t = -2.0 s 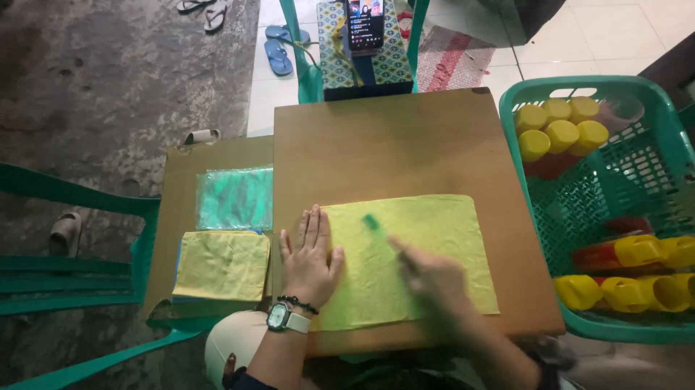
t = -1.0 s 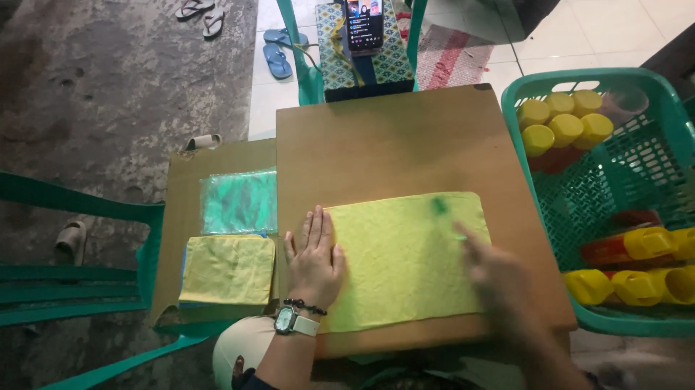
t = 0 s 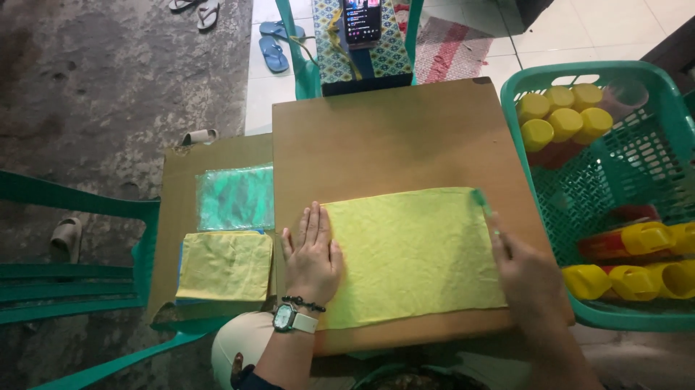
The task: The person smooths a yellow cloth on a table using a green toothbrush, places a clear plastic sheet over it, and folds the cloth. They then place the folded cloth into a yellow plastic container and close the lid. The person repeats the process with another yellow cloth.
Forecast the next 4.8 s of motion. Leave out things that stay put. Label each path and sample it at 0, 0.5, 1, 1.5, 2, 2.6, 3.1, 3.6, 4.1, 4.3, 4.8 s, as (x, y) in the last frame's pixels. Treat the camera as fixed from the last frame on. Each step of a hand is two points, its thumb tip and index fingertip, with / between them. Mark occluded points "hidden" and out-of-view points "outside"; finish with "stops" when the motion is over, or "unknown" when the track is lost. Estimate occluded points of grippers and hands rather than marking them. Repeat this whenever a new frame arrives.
green toothbrush: (493, 225) (365, 240) (493, 210) (402, 226) (438, 225) (489, 236) (371, 273) (498, 244) (433, 256) (499, 250) (387, 243)
right hand: (495, 243)/(495, 214) (372, 261)/(358, 227) (493, 225)/(490, 204) (408, 247)/(398, 214) (447, 239)/(432, 218) (492, 257)/(488, 224) (384, 285)/(365, 267) (497, 266)/(496, 235) (442, 277)/(431, 250) (501, 271)/(499, 239) (399, 260)/(396, 250)

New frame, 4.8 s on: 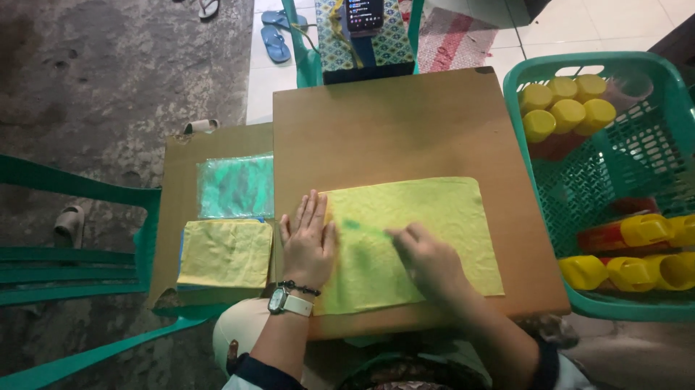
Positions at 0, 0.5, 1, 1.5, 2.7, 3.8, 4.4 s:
green toothbrush: (386, 233) (391, 284) (406, 265) (407, 265) (411, 255) (429, 229) (477, 283)
left hand: (334, 226)/(325, 196) (341, 225)/(327, 199) (350, 228)/(328, 201) stops
right hand: (397, 251)/(394, 240) (413, 298)/(403, 281) (409, 273)/(417, 272) (410, 267)/(415, 265) (413, 259)/(416, 254) (430, 234)/(434, 234) (474, 275)/(489, 274)

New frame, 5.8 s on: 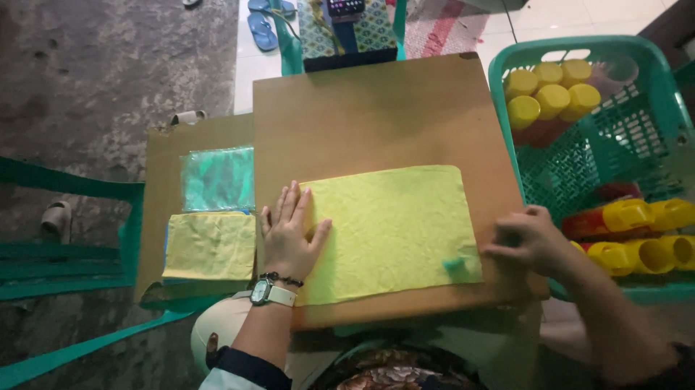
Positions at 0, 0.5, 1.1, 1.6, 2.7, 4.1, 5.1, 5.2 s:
green toothbrush: (485, 253) (485, 181) (485, 191) (485, 191) (485, 191) (405, 213) (505, 216) (469, 220)
yellow cloth: (386, 233) (386, 233) (386, 233) (386, 229) (427, 230) stops
left hand: (328, 222)/(309, 189) (329, 223)/(308, 193) (302, 204)/(304, 187) (302, 190)/(298, 187) (447, 170)/(446, 172) (382, 222)/(380, 183) (384, 218)/(386, 187) (381, 214)/(385, 188)
right hand: (487, 255)/(502, 250) (493, 198)/(488, 179) (303, 306)/(299, 301) (313, 301)/(311, 284) (479, 267)/(474, 263) (413, 240)/(405, 222) (505, 247)/(506, 224) (479, 240)/(478, 222)

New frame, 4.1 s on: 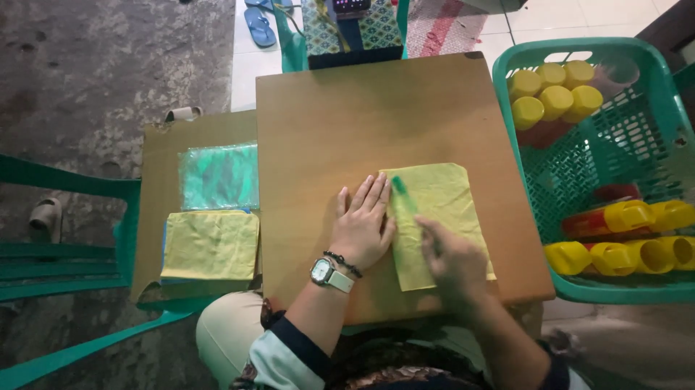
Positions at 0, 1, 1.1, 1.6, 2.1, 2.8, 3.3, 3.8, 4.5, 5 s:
green toothbrush: (415, 212) (516, 216) (479, 220) (437, 192) (449, 284) (487, 294) (424, 247) (424, 236) (470, 205) (468, 200)
left hand: (392, 221)/(390, 182) (394, 217)/(395, 186) (391, 214)/(395, 187) (379, 210)/(392, 185) (394, 217)/(391, 185) (416, 259)/(399, 188) stops
right hand: (424, 240)/(416, 222) (516, 247)/(516, 224) (490, 239)/(489, 221) (444, 199)/(444, 188) (451, 282)/(461, 279) (488, 288)/(503, 290) (437, 280)/(428, 251) (442, 268)/(434, 244) (476, 225)/(475, 207) (472, 220)/(473, 205)

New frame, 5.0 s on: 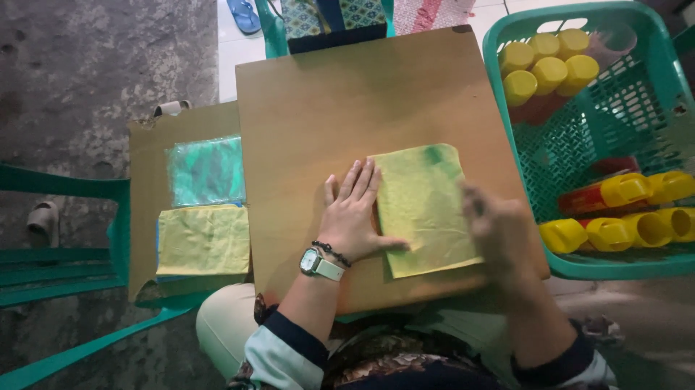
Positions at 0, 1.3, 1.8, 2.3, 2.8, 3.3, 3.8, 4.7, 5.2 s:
green toothbrush: (459, 182) (435, 227) (482, 207) (430, 197) (480, 248) (465, 222) (476, 199) (494, 205) (465, 194)
left hand: (410, 248)/(379, 170) (413, 242)/(390, 191) (413, 258)/(389, 193) (419, 268)/(387, 190) (419, 276)/(387, 188) (417, 275)/(388, 190) (420, 277)/(388, 191) stops
right hand: (464, 202)/(465, 187) (446, 257)/(439, 231) (501, 227)/(497, 209) (430, 194)/(444, 197) (481, 246)/(499, 250) (454, 219)/(482, 210) (473, 196)/(494, 196) (501, 202)/(514, 210) (480, 205)/(479, 200)

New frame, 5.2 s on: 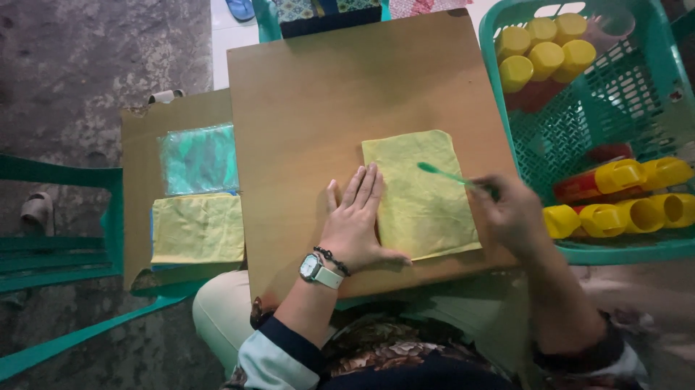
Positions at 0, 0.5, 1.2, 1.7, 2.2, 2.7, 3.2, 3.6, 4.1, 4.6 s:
green toothbrush: (459, 180) (451, 255) (443, 254) (482, 166) (483, 175) stops
clear plastic sheet: hidden hidden hidden hidden hidden hidden (213, 154) (214, 158) (279, 184) (312, 220)
left hand: (414, 265)/(381, 175) (411, 267)/(380, 176) (410, 268)/(377, 172) (411, 258)/(382, 174) (397, 227)/(362, 167) (193, 174)/(194, 172) (252, 168)/(234, 169) (209, 161)/(213, 160) (256, 209)/(255, 211) (309, 260)/(308, 222)
right hand: (474, 191)/(473, 186) (471, 261)/(471, 263) (454, 257)/(463, 258) (488, 186)/(487, 168) (403, 218)/(404, 189) (402, 224)/(402, 188) (399, 216)/(406, 181) (407, 230)/(400, 190) (401, 223)/(402, 189) (404, 223)/(409, 195)

